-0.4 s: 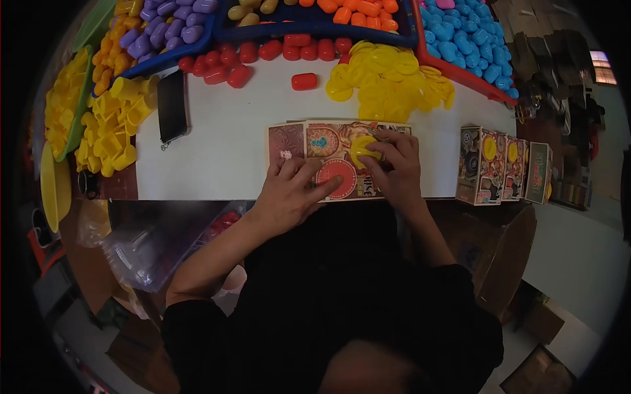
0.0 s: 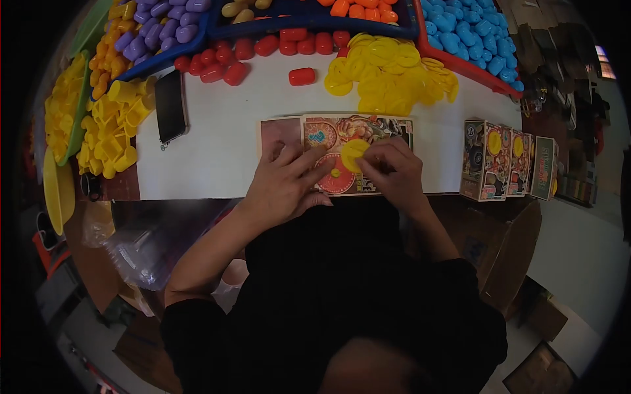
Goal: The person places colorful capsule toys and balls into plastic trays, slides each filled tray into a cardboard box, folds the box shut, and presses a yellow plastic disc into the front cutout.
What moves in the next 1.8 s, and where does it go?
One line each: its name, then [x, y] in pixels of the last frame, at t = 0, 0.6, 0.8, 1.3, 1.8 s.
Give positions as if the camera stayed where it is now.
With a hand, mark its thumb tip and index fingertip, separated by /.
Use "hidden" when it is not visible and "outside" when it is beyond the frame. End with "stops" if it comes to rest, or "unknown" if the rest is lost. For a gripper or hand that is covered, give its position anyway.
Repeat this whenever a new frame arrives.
yellow plastic disc: [356, 156] [359, 157] [360, 154] [328, 174] [335, 175]
left hand: [321, 197]/[335, 162] [323, 189]/[331, 169] [320, 189]/[333, 160] [321, 195]/[324, 137] [320, 199]/[324, 146]
right hand: [357, 173]/[364, 153] [361, 172]/[369, 154] [358, 168]/[366, 149] [332, 188]/[336, 170] [338, 182]/[343, 170]

